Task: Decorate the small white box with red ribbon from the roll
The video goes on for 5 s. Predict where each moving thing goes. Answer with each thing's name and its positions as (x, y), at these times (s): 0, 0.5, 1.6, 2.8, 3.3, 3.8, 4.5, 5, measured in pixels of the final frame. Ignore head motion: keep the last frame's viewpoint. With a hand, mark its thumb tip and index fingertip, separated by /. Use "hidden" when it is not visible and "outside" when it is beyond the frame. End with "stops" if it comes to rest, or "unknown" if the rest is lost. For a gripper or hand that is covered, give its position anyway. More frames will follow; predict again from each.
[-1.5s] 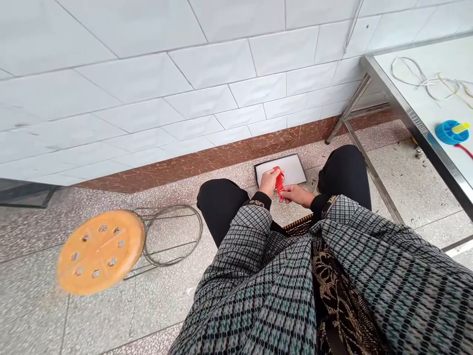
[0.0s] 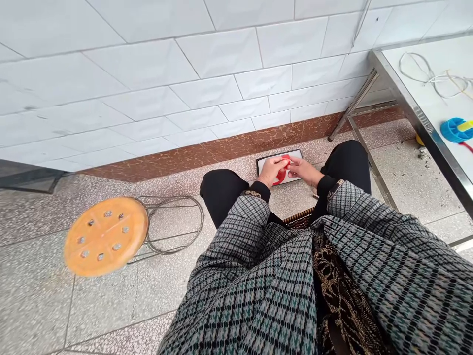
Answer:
red ribbon roll: (285, 164) (279, 138) (286, 153) (298, 151) (298, 152) (293, 146) (292, 133) (289, 134)
white round spool disc: hidden hidden hidden (170, 317) (179, 291) (230, 214) (282, 137) (284, 134)
left hand: (291, 161)/(290, 163) (282, 135)/(283, 140) (287, 162)/(287, 147) (199, 259)/(203, 259) (159, 315)/(153, 309) unknown
right hand: (285, 168)/(280, 159) (278, 140)/(272, 139) (280, 156)/(283, 158) (295, 151)/(294, 150) (295, 151)/(294, 150) (294, 145)/(295, 145) (292, 131)/(293, 130) (285, 130)/(288, 130)

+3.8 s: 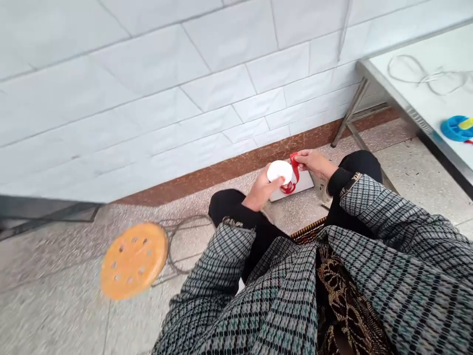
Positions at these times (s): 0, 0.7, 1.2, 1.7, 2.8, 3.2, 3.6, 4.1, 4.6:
red ribbon roll: (294, 160) (293, 147) (289, 148) stops
white round spool disc: (241, 231) (284, 151) (285, 149) (282, 150) stops
right hand: (295, 158)/(296, 159) (292, 145)/(293, 145) (286, 145)/(288, 145) (284, 149)/(285, 148) (282, 152)/(283, 154) (282, 151)/(282, 153) (284, 152)/(283, 154) (283, 150)/(285, 154) (280, 147)/(282, 150)

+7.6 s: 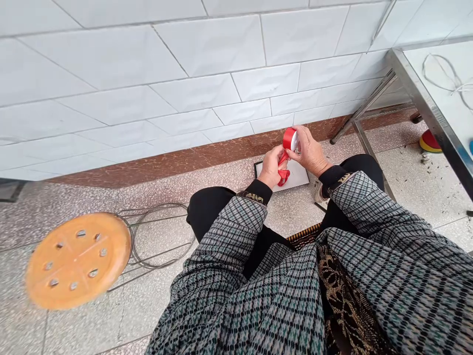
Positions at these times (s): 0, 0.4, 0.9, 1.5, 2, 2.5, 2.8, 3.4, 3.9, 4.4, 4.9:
red ribbon roll: (290, 139) (286, 144) (286, 141) (293, 140) (295, 148) (295, 153) (291, 145) (297, 148) (297, 154) (292, 144) (296, 153)
white round spool disc: (295, 141) (290, 144) (291, 142) (296, 142) (297, 150) (295, 157) (293, 148) (299, 150) (298, 158) (295, 146) (298, 156)
left hand: (283, 142)/(286, 155) (282, 136)/(284, 152) (280, 134)/(288, 148) (294, 151)/(289, 156) (287, 148)/(282, 161) (292, 144)/(288, 162) (284, 139)/(288, 157) (290, 143)/(289, 161) (294, 146)/(291, 160) (284, 137)/(290, 157) (290, 142)/(289, 161)
right hand: (288, 150)/(289, 127) (287, 151)/(284, 132) (290, 138)/(287, 138) (293, 144)/(293, 143) (297, 151)/(296, 149) (294, 157)/(297, 151) (290, 150)/(287, 144) (294, 152)/(294, 146) (296, 160)/(296, 154) (294, 145)/(290, 144) (294, 156)/(298, 154)

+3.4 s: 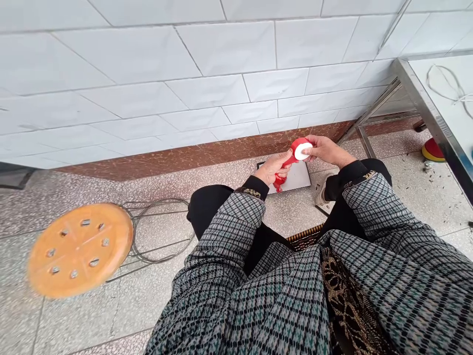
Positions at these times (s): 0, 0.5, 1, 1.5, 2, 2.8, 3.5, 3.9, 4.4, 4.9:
red ribbon roll: (302, 149) (301, 156) (297, 145) (300, 154) (302, 160) (305, 164) (305, 143) (305, 149) (305, 152) (304, 147)
white round spool disc: (303, 151) (302, 160) (299, 147) (302, 157) (303, 163) (305, 167) (309, 144) (308, 152) (306, 156) (305, 150)
left hand: (295, 144)/(292, 161) (298, 147)/(294, 161) (289, 138)/(294, 157) (295, 143)/(293, 162) (300, 150)/(297, 166) (305, 153)/(298, 169) (303, 154)/(301, 157) (302, 160)/(299, 161) (299, 139)/(301, 158) (301, 139)/(300, 158)
right hand: (298, 153)/(298, 148) (300, 161)/(300, 155) (299, 145)/(295, 145) (298, 157)/(301, 155) (301, 162)/(307, 159) (303, 167)/(307, 162) (304, 147)/(304, 148) (304, 155)/(303, 151) (306, 157)/(309, 154) (307, 150)/(310, 148)

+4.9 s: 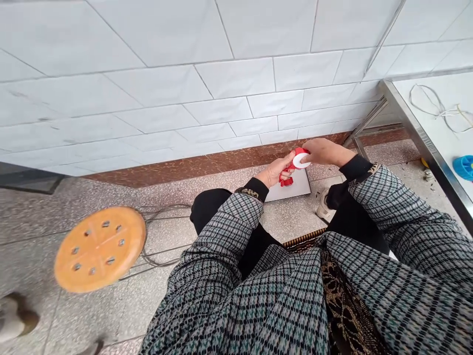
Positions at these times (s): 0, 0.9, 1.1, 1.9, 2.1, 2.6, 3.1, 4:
red ribbon roll: (301, 157) (301, 160) (300, 157) (300, 156) (301, 152) (301, 147) (308, 132) (311, 120)
white round spool disc: (302, 160) (301, 163) (301, 160) (302, 159) (303, 156) (302, 151) (311, 133) (317, 119)
left hand: (297, 150)/(297, 167) (303, 150)/(288, 162) (299, 151)/(288, 163) (297, 146)/(293, 162) (294, 152)/(294, 156) (296, 152)/(294, 147) (298, 157)/(295, 160) (307, 163)/(303, 168)
right hand: (303, 160)/(306, 158) (302, 162)/(305, 154) (301, 160)/(305, 152) (302, 159)/(305, 152) (302, 155)/(306, 149) (302, 151)/(307, 148) (302, 132)/(305, 139) (312, 121)/(304, 126)

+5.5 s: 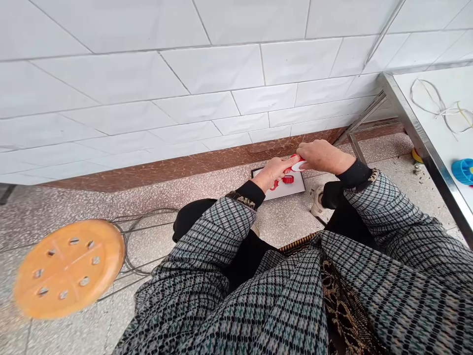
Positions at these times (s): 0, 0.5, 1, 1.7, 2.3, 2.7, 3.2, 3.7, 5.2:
red ribbon roll: (299, 162) (294, 151) (293, 143) (293, 144) (291, 142) (291, 142) (294, 140) (300, 139) (295, 130)
white round spool disc: (299, 166) (295, 155) (294, 147) (293, 149) (290, 148) (290, 147) (295, 145) (302, 142) (298, 135)
left hand: (300, 155)/(286, 170) (292, 144)/(288, 161) (291, 144)/(289, 139) (286, 150)/(286, 139) (281, 148)/(283, 140) (281, 148)/(281, 144) (280, 147)/(279, 132) (288, 158)/(284, 158) (293, 139)/(302, 140)
right hand: (302, 167)/(301, 161) (292, 157)/(299, 151) (291, 147)/(298, 145) (289, 150)/(298, 144) (287, 150)/(295, 144) (288, 149)/(296, 144) (290, 146)/(299, 142) (298, 144)/(304, 139) (292, 137)/(299, 126)

